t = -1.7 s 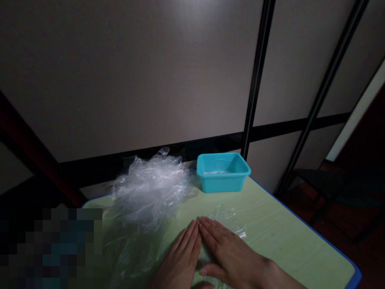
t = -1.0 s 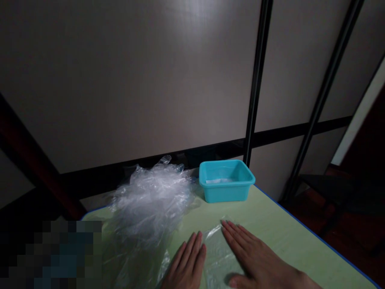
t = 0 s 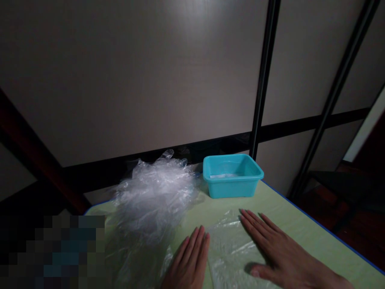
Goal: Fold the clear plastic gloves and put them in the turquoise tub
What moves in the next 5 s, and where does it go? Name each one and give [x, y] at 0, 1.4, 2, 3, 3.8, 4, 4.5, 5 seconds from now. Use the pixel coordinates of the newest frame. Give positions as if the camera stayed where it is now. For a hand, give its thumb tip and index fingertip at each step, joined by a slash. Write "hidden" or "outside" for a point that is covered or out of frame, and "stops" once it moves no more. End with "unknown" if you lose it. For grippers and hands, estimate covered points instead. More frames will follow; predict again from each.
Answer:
clear plastic glove: [230, 250] [231, 256] [236, 256] [243, 260] [240, 242] [241, 242] [246, 263] [252, 257]
left hand: [188, 267]/[211, 238] [200, 270]/[194, 224] [197, 260]/[197, 229] [201, 266]/[206, 237] outside/[228, 279] [213, 287]/[227, 269] [197, 217]/[199, 226] [218, 235]/[211, 237]
right hand: [254, 279]/[241, 220] [253, 264]/[239, 223] [251, 245]/[241, 226] outside [285, 273]/[280, 278] [287, 269]/[278, 275] [278, 247]/[285, 266] [279, 243]/[283, 259]

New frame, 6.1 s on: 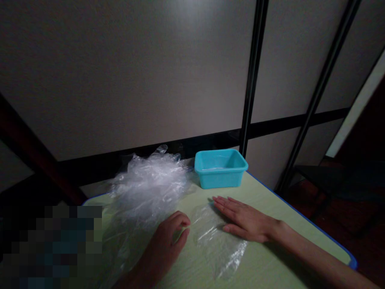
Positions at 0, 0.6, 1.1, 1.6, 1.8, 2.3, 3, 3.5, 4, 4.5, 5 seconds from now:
left hand: [185, 229]/[191, 231] [226, 253]/[213, 211] [228, 257]/[213, 212] [228, 259]/[214, 213] [224, 263]/[214, 214] [216, 264]/[211, 215] [199, 243]/[196, 209] [194, 218]/[193, 209] [193, 218]/[191, 212] stops

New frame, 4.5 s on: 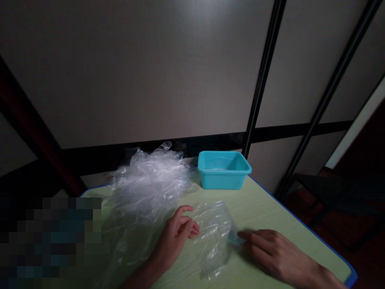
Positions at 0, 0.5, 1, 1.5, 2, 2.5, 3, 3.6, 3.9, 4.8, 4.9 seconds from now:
clear plastic glove: [214, 236] [214, 236] [210, 222] [208, 215] [207, 216] [206, 218] [206, 215] [208, 218] [211, 219] [216, 233] [216, 230]
left hand: [194, 219]/[193, 213] [193, 220]/[193, 214] [190, 219]/[189, 214] [188, 220]/[184, 209] [189, 219]/[185, 209] [186, 217]/[188, 211] [237, 233]/[220, 205] [207, 239]/[199, 210] [201, 240]/[200, 207] [193, 224]/[204, 214] [209, 251]/[220, 232]
right hand: [251, 252]/[250, 257] [240, 233]/[225, 229] [229, 217]/[221, 200] [227, 205]/[226, 191] [218, 226]/[214, 198] [219, 223]/[213, 200] [219, 221]/[212, 202] [220, 221]/[214, 200] [228, 210]/[220, 193] [229, 220]/[229, 222] [230, 230]/[234, 228]

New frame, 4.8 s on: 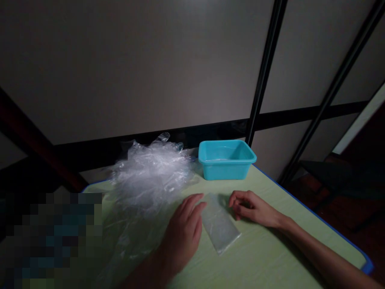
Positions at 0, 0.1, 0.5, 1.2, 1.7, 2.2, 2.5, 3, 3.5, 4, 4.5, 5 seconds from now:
clear plastic glove: [219, 224] [219, 221] [215, 215] [215, 212] [214, 216] [216, 217] [217, 217] [217, 220] [215, 214] stops
left hand: [195, 216]/[206, 206] [213, 242]/[223, 224] outside/[242, 238] outside/[239, 232] [228, 284]/[246, 240] outside/[237, 236] outside/[230, 228] [216, 264]/[227, 240] [220, 269]/[235, 237] [221, 278]/[233, 235] [235, 288]/[241, 232] [236, 288]/[240, 230]
right hand: [233, 211]/[233, 213] [234, 220]/[239, 218] [243, 231]/[243, 228] [237, 235]/[244, 228] [235, 239]/[244, 227] [239, 235]/[241, 229] [241, 248]/[236, 244] [237, 241]/[245, 246] [235, 235]/[246, 241] [246, 232]/[250, 240] [250, 244]/[239, 239] [250, 244]/[239, 239]

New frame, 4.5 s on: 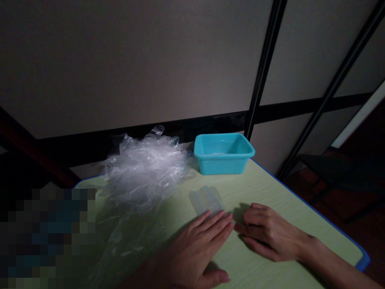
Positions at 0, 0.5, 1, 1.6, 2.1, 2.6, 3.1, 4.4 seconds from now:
clear plastic glove: [209, 208] [209, 207] [209, 207] [214, 214] [215, 215] [210, 212] [211, 211] [209, 203]
left hand: [229, 284]/[237, 228] [230, 283]/[235, 225] outside/[238, 228] [215, 254]/[220, 210] [200, 219]/[206, 197] [212, 259]/[222, 243] [211, 261]/[221, 238] [199, 212]/[193, 188]
right hand: [245, 239]/[234, 233] [245, 239]/[234, 234] [246, 235]/[236, 231] [243, 237]/[234, 232] [245, 229]/[245, 235] [237, 229]/[243, 234] [234, 227]/[233, 230] [216, 196]/[216, 187]

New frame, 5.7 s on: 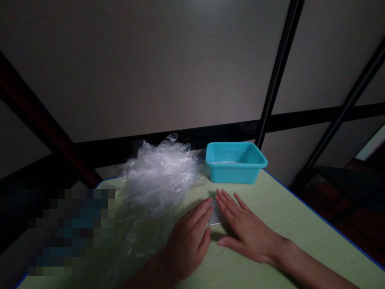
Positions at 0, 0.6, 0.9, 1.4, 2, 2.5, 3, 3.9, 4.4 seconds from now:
left hand: [206, 228]/[217, 209] [215, 242]/[223, 214] [215, 248]/[223, 216] [211, 246]/[221, 212] [204, 237]/[214, 206] [210, 216]/[215, 219] [216, 219]/[214, 222] [213, 213]/[217, 208] [213, 216]/[214, 201]

